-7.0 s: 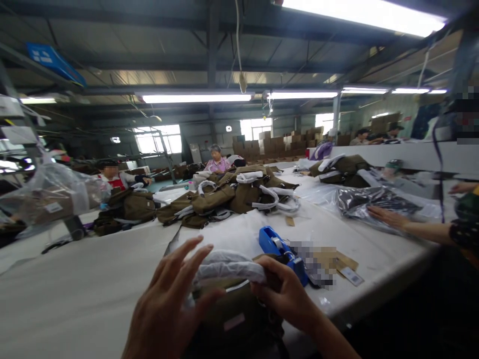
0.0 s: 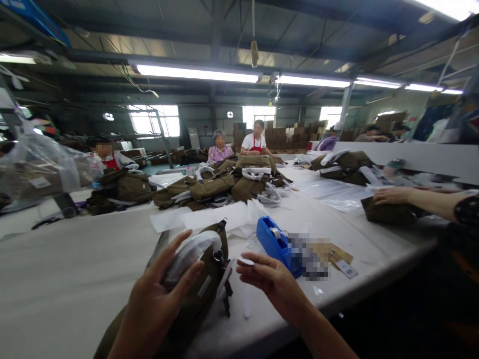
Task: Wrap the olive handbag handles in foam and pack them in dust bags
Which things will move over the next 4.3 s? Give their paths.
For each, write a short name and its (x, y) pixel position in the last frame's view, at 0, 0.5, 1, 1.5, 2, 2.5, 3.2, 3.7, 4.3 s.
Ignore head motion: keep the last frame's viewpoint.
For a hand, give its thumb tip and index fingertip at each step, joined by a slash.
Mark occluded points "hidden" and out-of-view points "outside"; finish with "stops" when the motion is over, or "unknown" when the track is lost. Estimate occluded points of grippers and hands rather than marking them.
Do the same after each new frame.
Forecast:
olive handbag with leopard charm: (187, 284) (183, 290) (185, 282) (189, 285) (195, 285) (196, 298) (196, 300) (194, 304) (199, 285)
white serrated tie strip: (246, 284) (227, 270) (217, 274) (216, 282) (223, 305) (215, 260) (203, 249) (205, 253) (228, 290)
left hand: (199, 261)/(187, 234) (216, 280)/(193, 234) (200, 288)/(210, 249) (194, 275)/(191, 249) (183, 257)/(187, 257) (191, 252)/(188, 242) (192, 257)/(195, 247) (190, 257)/(185, 239) (184, 252)/(192, 236)
right hand: (250, 265)/(242, 259) (233, 291)/(225, 273) (223, 278)/(214, 270) (207, 269)/(205, 285) (193, 266)/(189, 290) (223, 275)/(213, 260) (202, 254)/(202, 266) (202, 258)/(202, 252) (241, 271)/(231, 263)

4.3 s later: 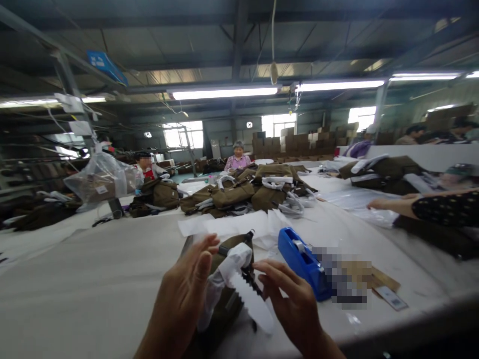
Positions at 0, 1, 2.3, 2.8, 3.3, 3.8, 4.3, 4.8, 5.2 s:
olive handbag with leopard charm: (223, 284) (214, 268) (204, 273) stops
white serrated tie strip: (249, 296) (201, 242) (184, 257) stops
thin black tie string: hidden hidden hidden (269, 299) (244, 294) (243, 296) (251, 278) (243, 279) (242, 279)
left hand: (211, 252)/(217, 239) (207, 233)/(203, 214) (249, 344)/outside (231, 304)/(229, 295) (224, 292)/(225, 278) (231, 296)/(228, 288) (231, 298)/(227, 290) (219, 291)/(220, 285) (223, 287)/(223, 278)
right hand: (262, 278)/(252, 268) (290, 291)/(282, 282) (295, 316)/(290, 299) (266, 309)/(261, 313) (245, 297)/(243, 300) (247, 298)/(245, 301) (258, 280)/(253, 279) (253, 280)/(247, 279) (254, 282)/(248, 280)

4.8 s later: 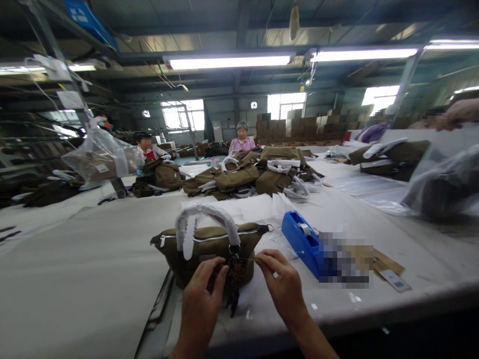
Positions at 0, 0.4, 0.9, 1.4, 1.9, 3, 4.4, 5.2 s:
thin black tie string: (249, 259) (249, 259) (240, 255) (241, 253) (250, 261) (247, 264) (243, 265) hidden
left hand: (226, 270)/(226, 264) (229, 266)/(229, 257) (226, 260)/(230, 251) (218, 254)/(217, 253) (236, 258)/(237, 259) (244, 270)/(247, 271) (243, 273)/(243, 262) (223, 267)/(223, 260)
right hand: (260, 260)/(254, 259) (261, 262)/(255, 260) (253, 258)/(247, 257) (264, 258)/(259, 255) (266, 264)/(264, 258) (252, 266)/(253, 264) (250, 273)/(243, 268) (252, 271)/(252, 262)

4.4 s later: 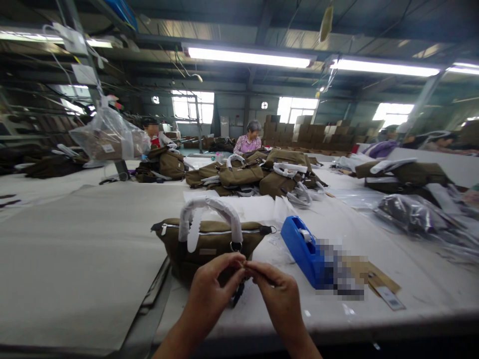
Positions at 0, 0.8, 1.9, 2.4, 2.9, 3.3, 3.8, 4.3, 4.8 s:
thin white foam sheet: hidden hidden (287, 207) (296, 199) (305, 239) (299, 328) (248, 304) (240, 305) (234, 295)
left hand: (244, 271)/(244, 260) (224, 263)/(224, 255) unknown
right hand: (250, 272)/(245, 265) (251, 270)/(252, 261) (288, 207)/(286, 207) (300, 192)/(301, 193) (324, 235)/(324, 228) (321, 315)/(306, 296) (258, 284)/(251, 286) (254, 271)/(239, 275) (238, 269)/(233, 270)

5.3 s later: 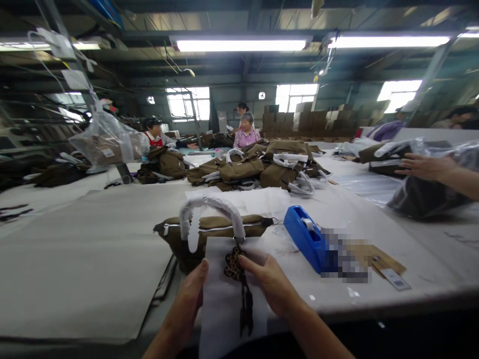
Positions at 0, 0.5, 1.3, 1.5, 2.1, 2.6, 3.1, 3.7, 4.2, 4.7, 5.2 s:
olive handbag with leopard charm: (210, 237) (209, 239) (212, 242) (211, 241) (212, 244) (211, 244) (210, 247) (208, 246) (202, 244) (202, 242) (202, 240)
thin white foam sheet: (231, 294) (238, 295) (245, 294) (235, 297) (233, 268) (236, 256) (227, 292) (231, 292) (231, 283) stops
piece of clear tape: hidden hidden hidden hidden hidden hidden hidden hidden hidden (332, 238) (334, 259)
left hand: (210, 257)/(220, 258) (235, 260)/(236, 257) (237, 264)/(233, 256) (236, 266)/(235, 261) (225, 269)/(222, 244) (244, 278)/(223, 246) (234, 273)/(234, 267) (240, 275)/(240, 278) (242, 271)/(239, 276) (241, 269)/(237, 271) (241, 267)/(238, 269)
right hand: (240, 256)/(234, 248) (240, 258)/(234, 252) (259, 260)/(251, 259) (244, 267)/(247, 264) (234, 262)/(238, 276) (233, 271)/(240, 284) (235, 265)/(238, 280) (240, 252)/(241, 270) (327, 234)/(327, 239) (346, 245)/(342, 246) (337, 258)/(335, 262)

